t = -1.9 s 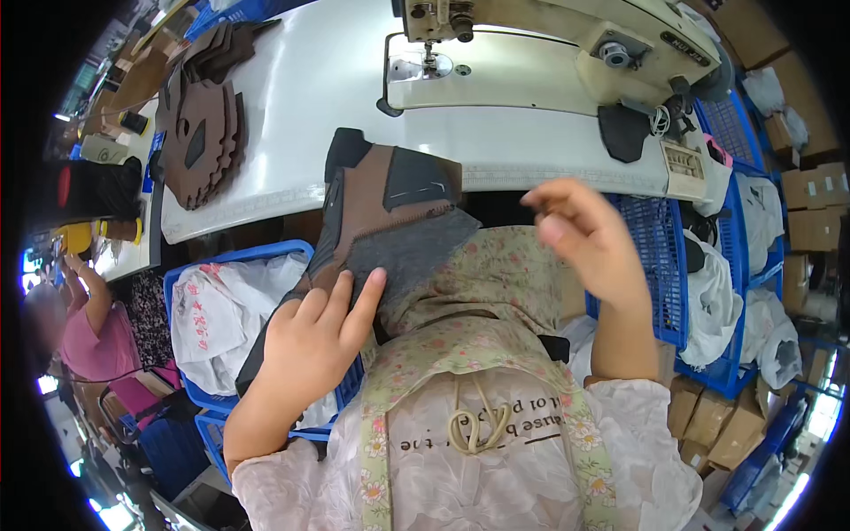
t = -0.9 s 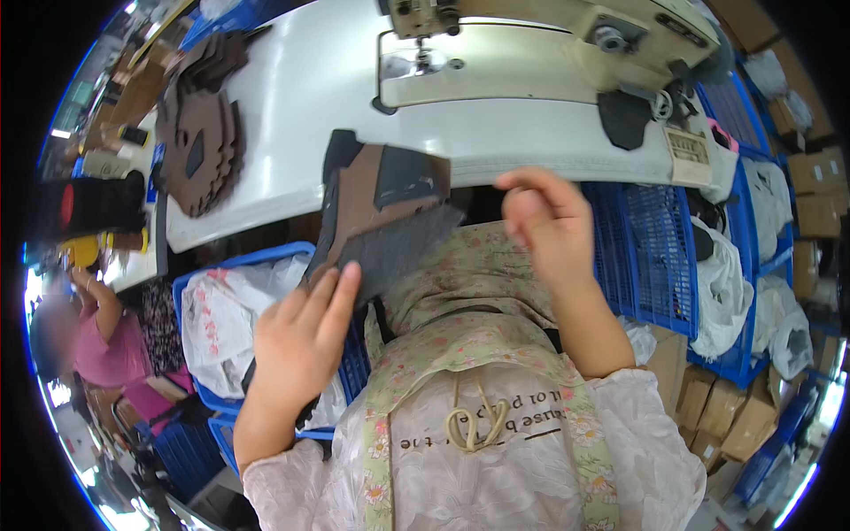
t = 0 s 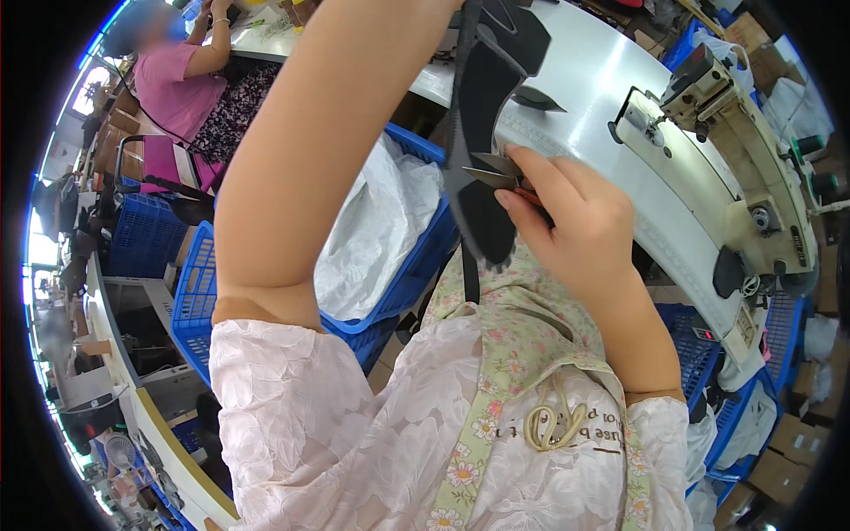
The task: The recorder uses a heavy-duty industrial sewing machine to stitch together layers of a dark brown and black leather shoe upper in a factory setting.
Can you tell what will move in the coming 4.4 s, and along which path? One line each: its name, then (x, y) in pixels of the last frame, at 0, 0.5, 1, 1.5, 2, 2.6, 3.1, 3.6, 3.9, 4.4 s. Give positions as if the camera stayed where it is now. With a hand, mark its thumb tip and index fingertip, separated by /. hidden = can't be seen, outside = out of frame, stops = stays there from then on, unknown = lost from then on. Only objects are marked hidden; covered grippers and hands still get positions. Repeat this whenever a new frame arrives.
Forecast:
brown and black shoe upper with stitched dark panel: (489, 100) (511, 80) (537, 91) (178, 241) (219, 275) hidden hidden hidden hidden hidden
orange-handled thread snips: (505, 175) (526, 173) (565, 160) (578, 217) (527, 214) (608, 226) (635, 240) (741, 325) (743, 327) (746, 331)
brown shoe upper with notched toe edge: (453, 13) (453, 13) (453, 13) (453, 13) (453, 13) (455, 8) outside (504, 62) (562, 111) (576, 131)
left hand: outside outside outside (62, 254)/(64, 238) (228, 276)/(212, 282) (492, 29)/outside outside (453, 72)/(471, 72) (512, 124)/(524, 127) (536, 161)/(542, 165)
right hand: (506, 199)/(512, 157) (539, 201)/(539, 160) (582, 194)/(580, 157) (565, 225)/(572, 177) (530, 231)/(527, 190) (593, 240)/(608, 207) (622, 246)/(638, 223) (743, 333)/(748, 319) (735, 318)/(739, 311) (699, 276)/(722, 292)

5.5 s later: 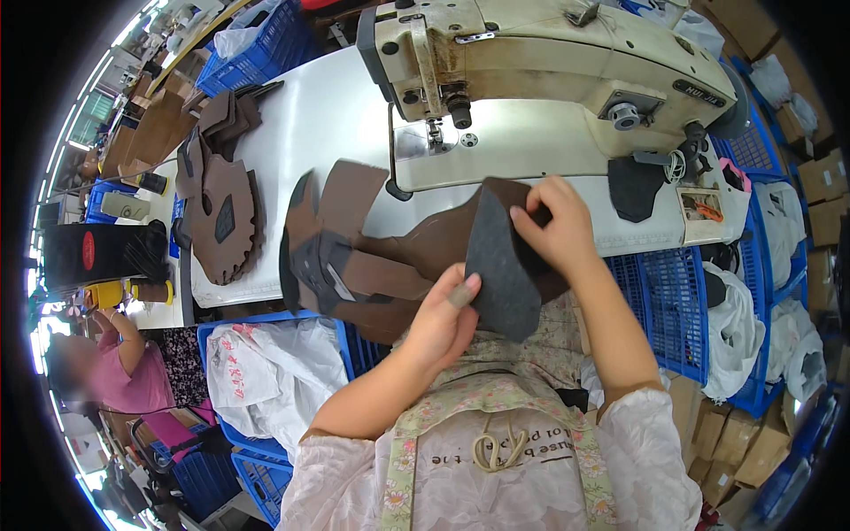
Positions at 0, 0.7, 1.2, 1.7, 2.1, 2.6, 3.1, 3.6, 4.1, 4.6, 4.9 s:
brown shoe upper with notched toe edge: (405, 265) (404, 238) (408, 215) (413, 229) (414, 233) (415, 232) (415, 230) (408, 214) (407, 207) (405, 193) (405, 205)
black leather panel: (501, 268) (387, 208) (408, 175) (422, 173) (418, 173) (418, 171) (420, 170) (414, 157) (414, 152) stops
left hand: (474, 279)/(488, 267) (376, 192)/(376, 174) (413, 195)/(406, 162) (409, 197)/(421, 172) (409, 198)/(430, 175) (404, 195)/(431, 175) (404, 199)/(431, 178) (394, 185)/(421, 163) (395, 178)/(419, 158) stops
right hand: (518, 213)/(540, 212) (467, 199)/(476, 176) unknown

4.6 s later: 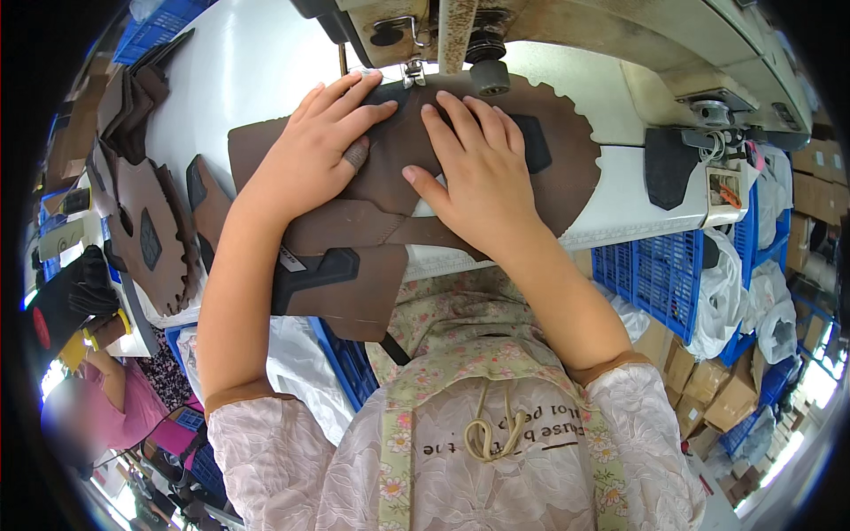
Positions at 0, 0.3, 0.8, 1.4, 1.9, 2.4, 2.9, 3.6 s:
brown shoe upper with notched toe edge: (385, 212) (385, 212) (387, 212) (386, 210) (385, 211) (394, 208) (397, 205) (416, 201)
black leather panel: (381, 101) (383, 98) (382, 96) (381, 96) (361, 106) (356, 109) stops
left hand: (352, 137)/(386, 104) (353, 136)/(389, 102) (350, 137)/(392, 101) (354, 137)/(391, 102) (346, 163)/(381, 122) (328, 192)/(376, 129) (333, 174)/(377, 126) (352, 185)/(388, 132)

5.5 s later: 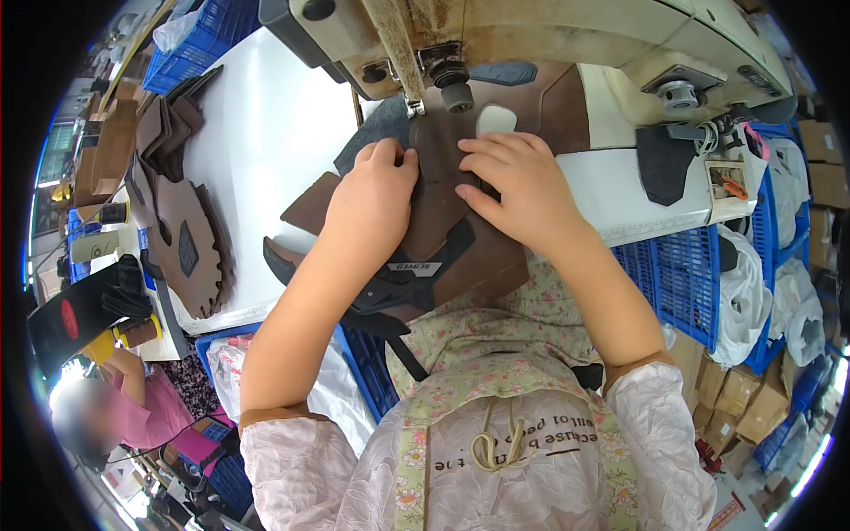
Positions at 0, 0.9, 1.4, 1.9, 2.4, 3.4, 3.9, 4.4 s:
brown shoe upper with notched toe edge: (445, 192) (451, 170) (453, 171) (449, 171) (453, 163) (444, 152) (437, 146) (438, 134)
black leather panel: (373, 133) (385, 120) (381, 126) (379, 133) (378, 127) (375, 119) (373, 112) (373, 104)
left hand: (391, 192)/(414, 154) (410, 179)/(423, 142) (408, 183)/(420, 148) (405, 195)/(421, 153) (415, 174)/(426, 145) (413, 172)/(411, 142) (404, 166)/(396, 138) (381, 161)/(373, 138)
right hand: (467, 190)/(471, 171) (463, 181)/(459, 167) (466, 194)/(459, 173) (476, 193)/(461, 174) (484, 177)/(464, 159) (462, 176)/(460, 169) (452, 163)/(453, 156) (449, 156)/(450, 142)

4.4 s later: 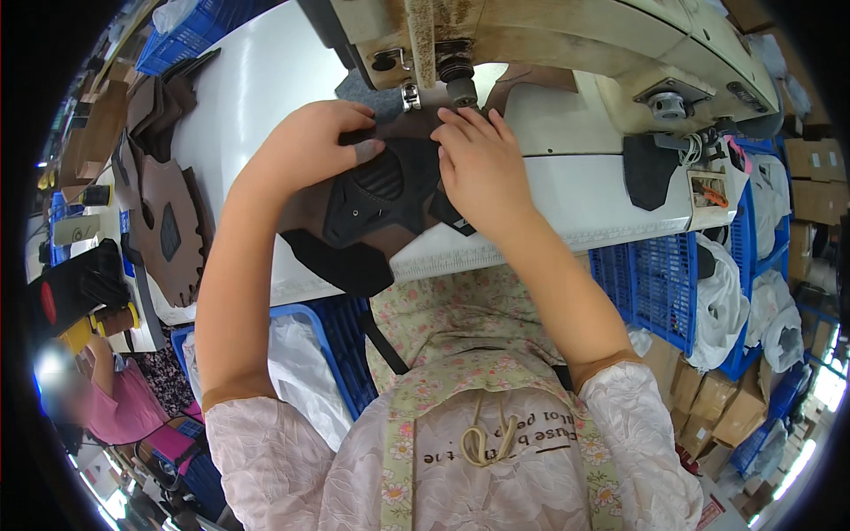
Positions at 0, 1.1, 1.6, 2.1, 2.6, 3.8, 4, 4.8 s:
brown shoe upper with notched toe edge: (432, 130) (433, 134) (426, 128) (430, 112) (435, 108) (442, 114) stops
black leather panel: (371, 96) (371, 113) (367, 109) (366, 97) (362, 107) (360, 121) stops
left hand: (374, 152)/(367, 130) (406, 189)/(390, 148) (413, 179)/(395, 143) (418, 157)/(396, 126) (433, 177)/(406, 133) (427, 212)/(400, 138) (432, 208)/(400, 138) (429, 202)/(398, 137)
right hand: (440, 152)/(442, 138) (451, 156)/(439, 133) (439, 159)/(443, 129) (438, 135)/(440, 111) (428, 148)/(457, 119) (449, 160)/(432, 137) stops

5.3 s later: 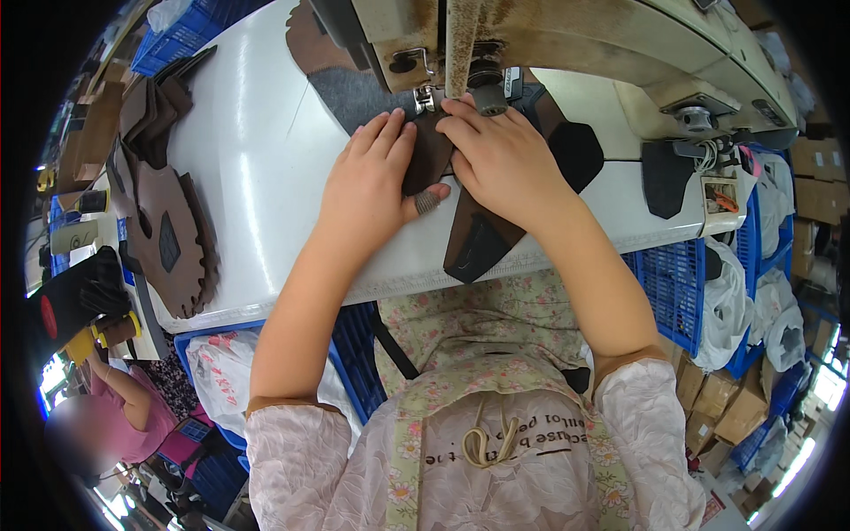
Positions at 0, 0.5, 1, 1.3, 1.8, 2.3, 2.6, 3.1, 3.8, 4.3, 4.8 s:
brown shoe upper with notched toe edge: (458, 100) (465, 86) (471, 85) (471, 84) (469, 82) (413, 92) (406, 87) (397, 84) stops
black leather panel: (363, 106) (363, 96) (362, 97) (357, 100) (360, 107) (363, 128) (382, 124) (391, 123) (397, 133) stops
left hand: (441, 190)/(407, 123) (431, 178)/(402, 113) (428, 176)/(401, 113) (427, 177)/(401, 115) (425, 179)/(399, 114) (452, 197)/(410, 128) (381, 186)/(398, 128) (370, 159)/(406, 126) (363, 158)/(399, 126) (374, 154)/(399, 126) (377, 163)/(404, 131)
right hand: (463, 151)/(448, 126) (454, 149)/(448, 129) (450, 145)/(446, 125) (447, 144)/(438, 116) (442, 145)/(437, 117) (465, 125)/(446, 115) (486, 116)/(459, 106) (449, 166)/(441, 134) (469, 160)/(441, 139) (471, 159)/(440, 136) (464, 165)/(447, 144)

